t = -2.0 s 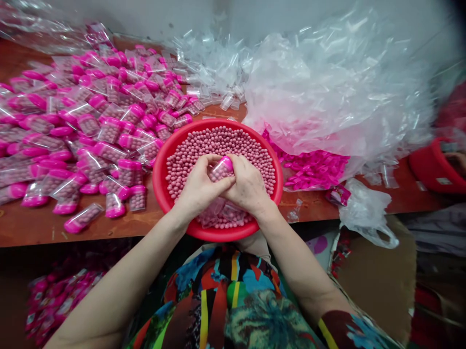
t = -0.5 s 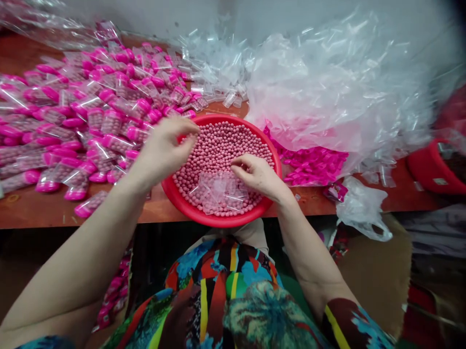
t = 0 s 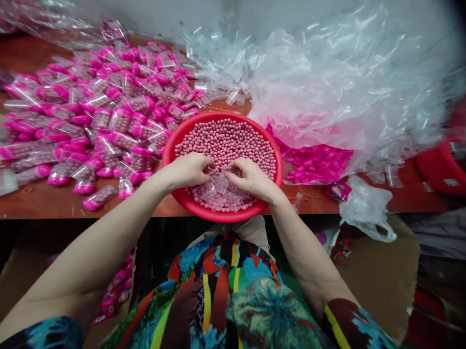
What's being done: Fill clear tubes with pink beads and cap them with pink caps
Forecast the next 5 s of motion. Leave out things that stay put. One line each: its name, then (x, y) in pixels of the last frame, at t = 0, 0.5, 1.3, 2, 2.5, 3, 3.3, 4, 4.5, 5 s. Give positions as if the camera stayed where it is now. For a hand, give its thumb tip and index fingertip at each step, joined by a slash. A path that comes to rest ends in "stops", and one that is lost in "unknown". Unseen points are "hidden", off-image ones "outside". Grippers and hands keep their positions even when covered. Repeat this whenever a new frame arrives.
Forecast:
clear plastic tube: (219, 179) (238, 153) (241, 152) (244, 151) (235, 175) (234, 174) (231, 174) (229, 178) (233, 187) (224, 180)
pink plastic cap: hidden hidden hidden hidden (250, 149) (235, 154) (231, 157) (228, 160) (240, 174) (231, 166)
left hand: (208, 176)/(211, 175) (233, 164)/(228, 166) (242, 158)/(241, 159) (245, 146)/(252, 145) (235, 162)/(241, 163) (240, 166)/(240, 161) (239, 166)/(238, 163) (236, 169)/(237, 168) (243, 180)/(243, 184) (231, 165)/(232, 169)
right hand: (228, 174)/(229, 175) (251, 147)/(250, 152) (296, 155)/(289, 154) (277, 151)/(277, 156) (256, 156)/(258, 145) (244, 161)/(244, 153) (243, 162)/(239, 159) (240, 169)/(236, 171) (247, 143)/(228, 154) (216, 191)/(227, 157)

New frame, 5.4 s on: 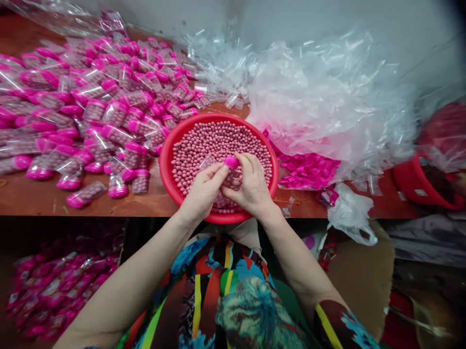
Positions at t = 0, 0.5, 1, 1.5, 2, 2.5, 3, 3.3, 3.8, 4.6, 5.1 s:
pink plastic cap: (232, 162) (233, 171) hidden hidden hidden hidden hidden hidden hidden hidden hidden
clear plastic tube: hidden hidden hidden hidden (241, 149) (232, 160) (224, 173) (226, 172) (229, 172) (228, 172) (225, 176)
pink plastic cap: hidden hidden hidden hidden hidden hidden hidden hidden (252, 160) (236, 160) (227, 163)
left hand: (237, 168)/(239, 166) (240, 173)/(237, 187) (164, 116)/(162, 108) (219, 160)/(219, 162) (248, 159)/(244, 157) (244, 168)/(230, 159) (223, 164)/(230, 165) (220, 166)/(229, 167) (228, 168)/(235, 165) (229, 169)/(236, 165) (232, 169)/(234, 167)
right hand: (225, 183)/(231, 156) (219, 188)/(230, 176) (225, 158)/(222, 154) (223, 172)/(221, 171) (299, 165)/(296, 163) (287, 167)/(289, 164) (282, 170)/(282, 166) (280, 174)/(277, 170) (258, 163)/(255, 158) (242, 162)/(238, 159) (235, 165)/(229, 164)

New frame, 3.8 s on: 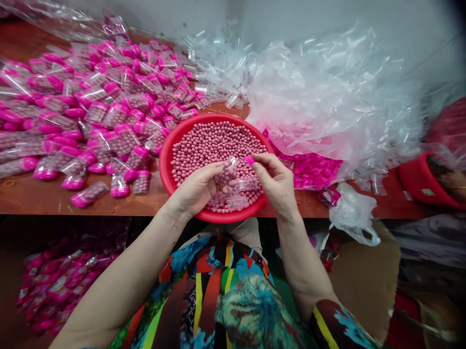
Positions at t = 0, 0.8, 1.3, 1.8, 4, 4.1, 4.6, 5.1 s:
clear plastic tube: (227, 172) (226, 172) (223, 176) (217, 174) hidden hidden hidden hidden
pink plastic cap: (250, 160) (234, 159) (225, 163) (219, 162) hidden hidden hidden hidden
clear plastic tube: hidden hidden hidden hidden (228, 157) (235, 161) (239, 149) (228, 159)
left hand: (226, 168)/(233, 165) (227, 169)/(234, 165) (229, 168)/(232, 167) (227, 166)/(227, 169) (226, 160)/(225, 157) (228, 165)/(230, 161) (248, 156)/(243, 153) (230, 158)/(229, 154)
right hand: (255, 163)/(253, 157) (240, 162)/(236, 159) (233, 165)/(227, 164) (233, 167)/(221, 162) (288, 156)/(281, 148) (299, 161)/(293, 157) (284, 160)/(289, 155) (261, 154)/(260, 141)

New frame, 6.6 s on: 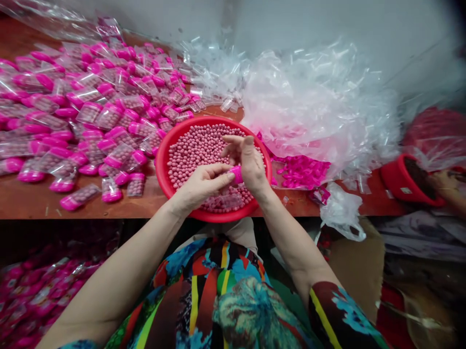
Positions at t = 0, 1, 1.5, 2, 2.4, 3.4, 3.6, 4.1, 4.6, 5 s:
clear plastic tube: (226, 180) (215, 166) (217, 171) hidden hidden hidden hidden hidden hidden hidden
pink plastic cap: (237, 174) (213, 151) (216, 158) hidden hidden hidden hidden hidden hidden hidden
clear plastic tube: hidden hidden hidden hidden (205, 173) (236, 158) (242, 155) (236, 160) (221, 170) (226, 172)
left hand: (238, 176)/(238, 179) (220, 155)/(220, 153) (226, 161)/(222, 161) (167, 124)/(167, 124) (207, 180)/(205, 173) (224, 158)/(225, 161) (245, 162)/(246, 160) (237, 159)/(241, 154) (210, 155)/(228, 158) (227, 168)/(231, 164)
right hand: (251, 140)/(222, 139) (209, 172)/(213, 148) (214, 167)/(214, 163) (222, 158)/(218, 157) (209, 178)/(202, 165) (302, 164)/(296, 159) (278, 162)/(273, 158) (283, 173)/(280, 171) unknown

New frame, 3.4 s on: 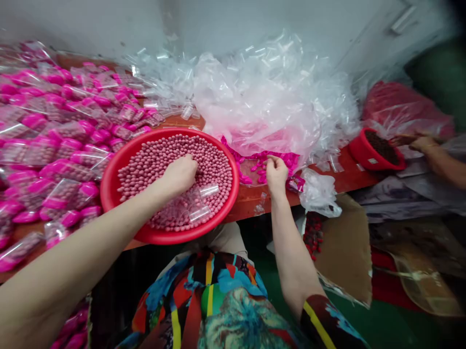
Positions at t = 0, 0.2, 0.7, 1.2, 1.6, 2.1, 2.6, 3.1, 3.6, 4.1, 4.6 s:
clear plastic tube: (199, 168) (205, 164) (188, 174) (176, 187) (180, 189) (173, 194) (174, 196) (183, 201) (170, 199) (183, 200) hidden
pink plastic cap: hidden hidden hidden hidden (214, 155) (166, 178) (166, 176) (177, 181) (175, 183) (177, 184) hidden
left hand: (188, 171)/(192, 172) (209, 170)/(212, 168) (188, 173)/(195, 166) (160, 174)/(180, 174) (179, 185)/(185, 179) (175, 186)/(179, 183) (176, 187)/(181, 182) (187, 192)/(191, 190) (175, 186)/(178, 190) (182, 193)/(187, 192) (69, 151)/(28, 129)
right hand: (268, 159)/(264, 155) (248, 161)/(245, 158) (256, 170)/(255, 169) unknown

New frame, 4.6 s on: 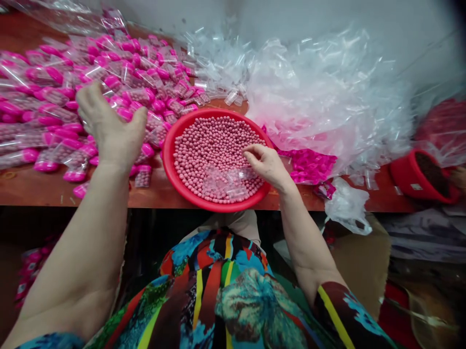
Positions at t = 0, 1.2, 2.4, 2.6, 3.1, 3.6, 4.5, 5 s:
clear plastic tube: hidden (238, 136) (229, 162) (227, 167) (224, 169) (223, 171) (223, 175) (223, 175)
pink plastic cap: hidden hidden hidden (272, 155) (237, 155) (232, 156) (236, 160) (235, 165)
left hand: (153, 106)/(126, 81) (245, 145)/(239, 135) (225, 152)/(237, 154) (217, 150)/(236, 158) (225, 158)/(231, 162) (224, 161)/(229, 164) (227, 163)/(226, 163) (232, 164)/(231, 165)
right hand: (245, 152)/(241, 150) (255, 140)/(253, 136) unknown

